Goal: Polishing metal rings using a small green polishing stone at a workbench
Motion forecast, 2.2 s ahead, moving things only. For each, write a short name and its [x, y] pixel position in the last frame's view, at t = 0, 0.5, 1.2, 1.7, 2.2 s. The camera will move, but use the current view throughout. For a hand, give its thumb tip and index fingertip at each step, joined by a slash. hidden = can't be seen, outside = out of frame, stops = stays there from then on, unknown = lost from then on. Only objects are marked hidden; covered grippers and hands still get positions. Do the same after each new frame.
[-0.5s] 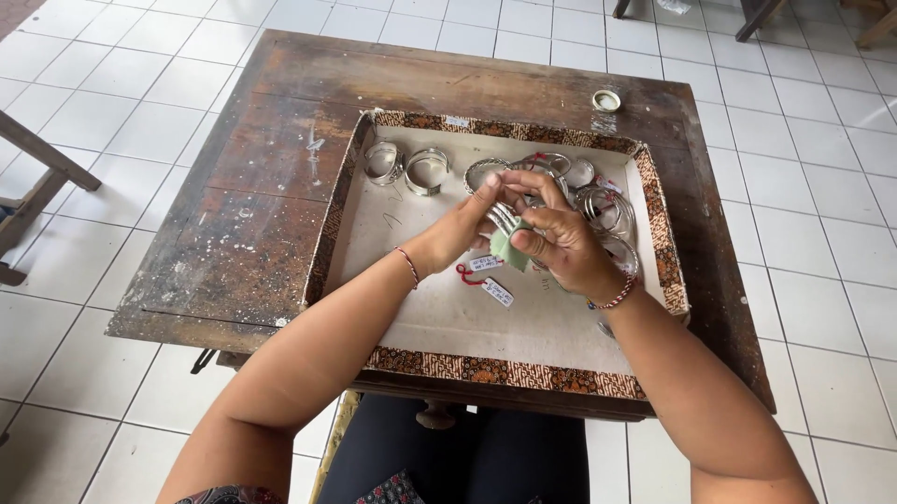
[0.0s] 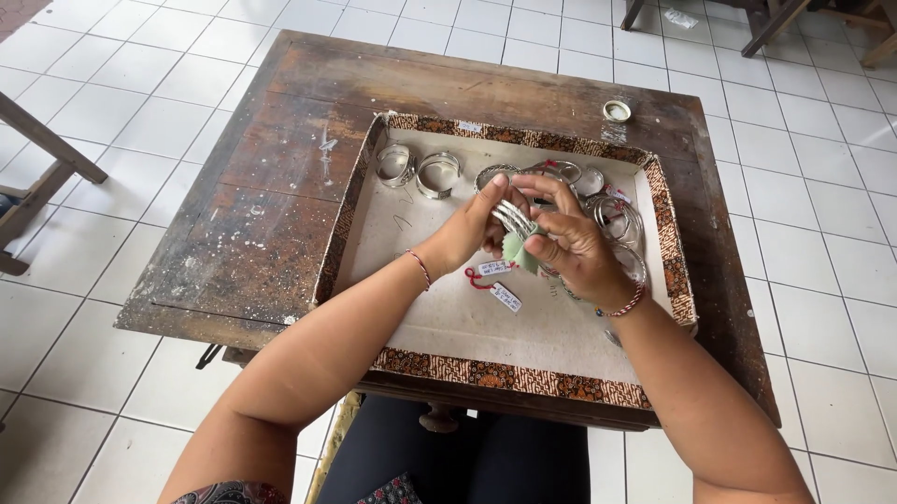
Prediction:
small green polishing stone: [519, 252] [525, 245] [530, 236] [531, 244] [526, 251]
left hand: [503, 174]/[533, 210] [504, 185]/[522, 200] [515, 185]/[525, 176] [509, 189]/[529, 190] [532, 209]/[534, 202]
right hand: [522, 243]/[529, 251] [528, 234]/[534, 248] [538, 221]/[542, 241] [537, 229]/[538, 249] [526, 231]/[531, 243]

